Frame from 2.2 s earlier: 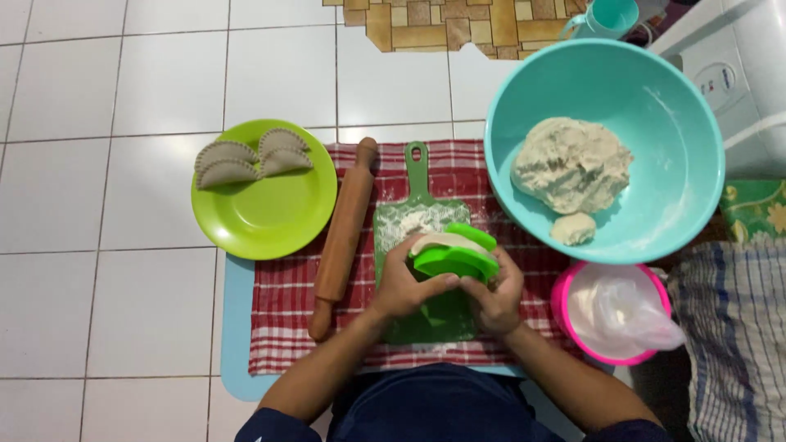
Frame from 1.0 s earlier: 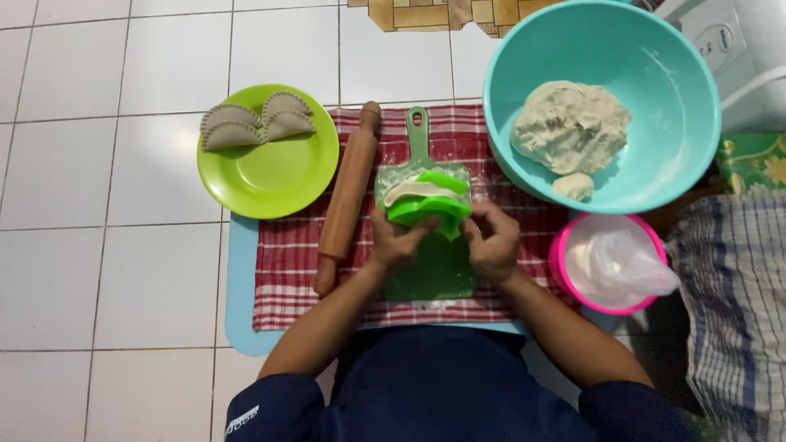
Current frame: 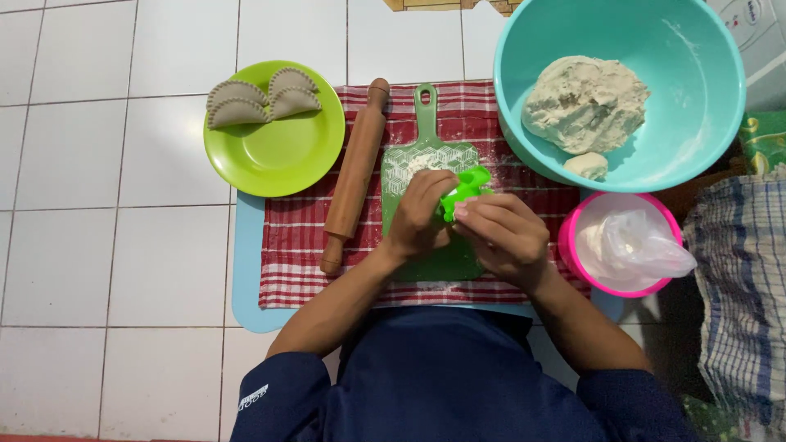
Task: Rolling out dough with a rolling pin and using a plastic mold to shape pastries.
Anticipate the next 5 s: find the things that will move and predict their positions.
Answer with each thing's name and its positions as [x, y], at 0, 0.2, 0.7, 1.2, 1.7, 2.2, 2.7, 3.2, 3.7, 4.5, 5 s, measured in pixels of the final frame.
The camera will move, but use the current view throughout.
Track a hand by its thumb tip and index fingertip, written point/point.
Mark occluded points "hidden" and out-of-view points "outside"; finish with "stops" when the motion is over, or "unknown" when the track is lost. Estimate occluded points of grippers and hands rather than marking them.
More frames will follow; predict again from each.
green plastic pastry mold: [462, 194] [463, 193] [439, 189] [416, 173] [426, 184] [445, 200] [446, 202] [445, 198] [445, 185] [453, 180] [463, 173]
crimped half-moon pastry: hidden hidden hidden hidden hidden hidden hidden hidden hidden [461, 182] [483, 171]
small strip of dough: [500, 186] [504, 187] [513, 190] [469, 227] [470, 231] [627, 78] hidden hidden hidden hidden hidden
left hand: [472, 217]/[457, 182] [467, 213]/[457, 182] [451, 191]/[434, 172] [433, 179]/[410, 162] [445, 189]/[422, 173] [464, 209]/[443, 180] [461, 216]/[441, 181] [448, 216]/[435, 188] [458, 211]/[434, 165] [437, 200]/[444, 175] [416, 174]/[432, 188]
right hand: [456, 218]/[452, 213] [464, 220]/[456, 215] [524, 167]/[527, 169] [473, 201]/[466, 200] [499, 247]/[480, 233] [651, 77]/[636, 71] [607, 138]/[601, 83] [452, 231]/[459, 177] [448, 215]/[460, 174] [490, 190]/[477, 187] [511, 167]/[491, 160]

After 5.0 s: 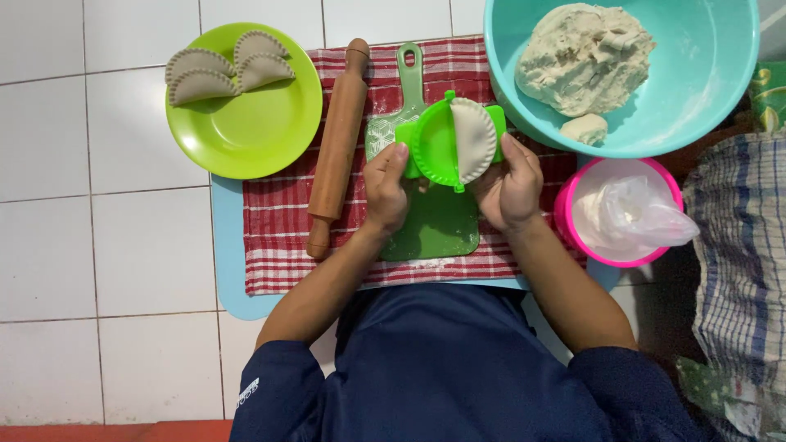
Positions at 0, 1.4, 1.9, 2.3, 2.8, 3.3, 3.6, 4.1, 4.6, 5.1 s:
green plastic pastry mold: [452, 142] [456, 154] [449, 129] [439, 60] [436, 67] stops
crimped half-moon pastry: [473, 140] [459, 175] [470, 198] [452, 215] [440, 165] [376, 111] [304, 97] [184, 99] [194, 95] [195, 94]
left hand: [400, 147]/[418, 161] [442, 155]/[438, 147] [444, 116]/[433, 119] [402, 38]/[408, 34] [436, 79]/[431, 71] [373, 117]/[372, 106] [306, 104]/[303, 105] [170, 103]/[166, 97] [169, 96]/[173, 91] [171, 91]/[177, 84]
right hand: [503, 134]/[481, 127] [466, 170]/[464, 157] [452, 195]/[459, 186] [441, 214]/[447, 206] [449, 153]/[456, 141] [375, 112]/[385, 101] [312, 102]/[315, 92] [204, 99]/[205, 104] [203, 62]/[216, 72] [200, 52]/[208, 55]

